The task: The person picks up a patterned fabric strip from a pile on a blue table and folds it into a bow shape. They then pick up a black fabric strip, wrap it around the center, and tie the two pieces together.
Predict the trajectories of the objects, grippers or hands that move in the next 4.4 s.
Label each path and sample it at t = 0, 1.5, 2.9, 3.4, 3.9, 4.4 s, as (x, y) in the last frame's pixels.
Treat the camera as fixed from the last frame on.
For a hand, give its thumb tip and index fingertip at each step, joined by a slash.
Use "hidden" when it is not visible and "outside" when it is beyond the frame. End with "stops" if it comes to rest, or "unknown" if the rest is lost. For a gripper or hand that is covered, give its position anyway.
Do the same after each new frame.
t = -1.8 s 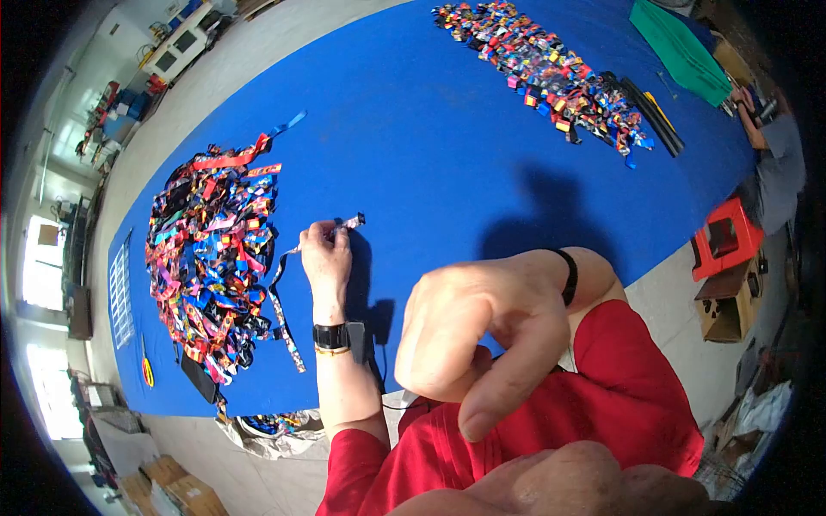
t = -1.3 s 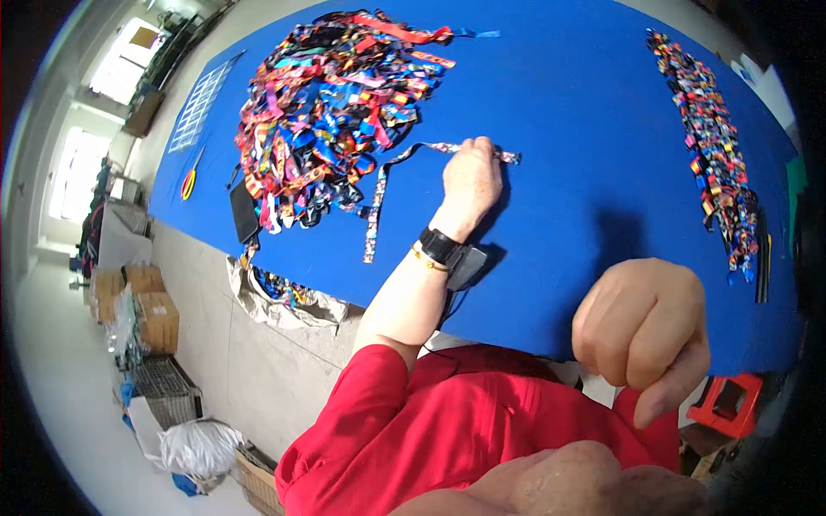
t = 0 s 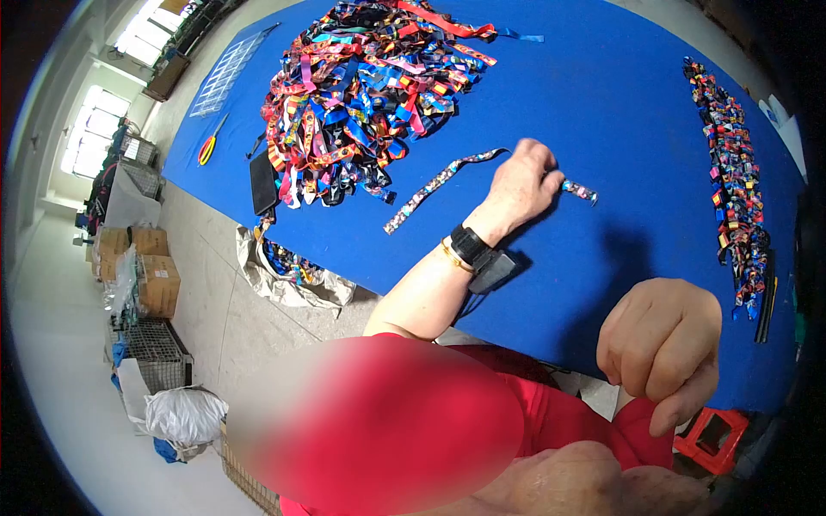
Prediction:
red-orange and blue patterned fabric strip: hidden (444, 105) (511, 143) (503, 136) stops
left hand: (554, 175)/(547, 162) (547, 173)/(536, 172) (588, 233)/(601, 218) (584, 226)/(610, 189) (580, 224)/(588, 218) (550, 168)/(550, 163)

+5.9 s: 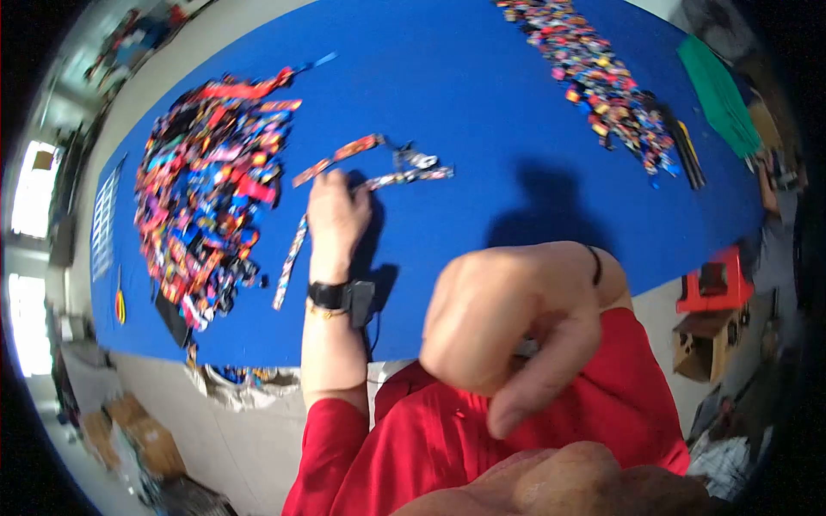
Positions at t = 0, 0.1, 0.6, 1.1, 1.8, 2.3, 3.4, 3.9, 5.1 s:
multicolored floral patterned fabric strip: (312, 210) (317, 207) (409, 208) (373, 204) (389, 150) (384, 167) (388, 166) (393, 179) (398, 179)
left hand: (361, 187)/(346, 180) (364, 190)/(351, 191) (420, 217)/(416, 211) (381, 195)/(381, 188) (376, 181)/(372, 170) (358, 168)/(366, 151) (362, 167)/(367, 162) (370, 172)/(375, 168) (376, 178)/(382, 169)
right hand: (498, 434)/(534, 377) (498, 439)/(532, 378) (443, 353)/(480, 324) (364, 195)/(360, 178) (416, 115)/(433, 121) (411, 140)/(420, 133) (380, 150)/(385, 153) (384, 165)/(388, 165) (389, 162)/(388, 155)

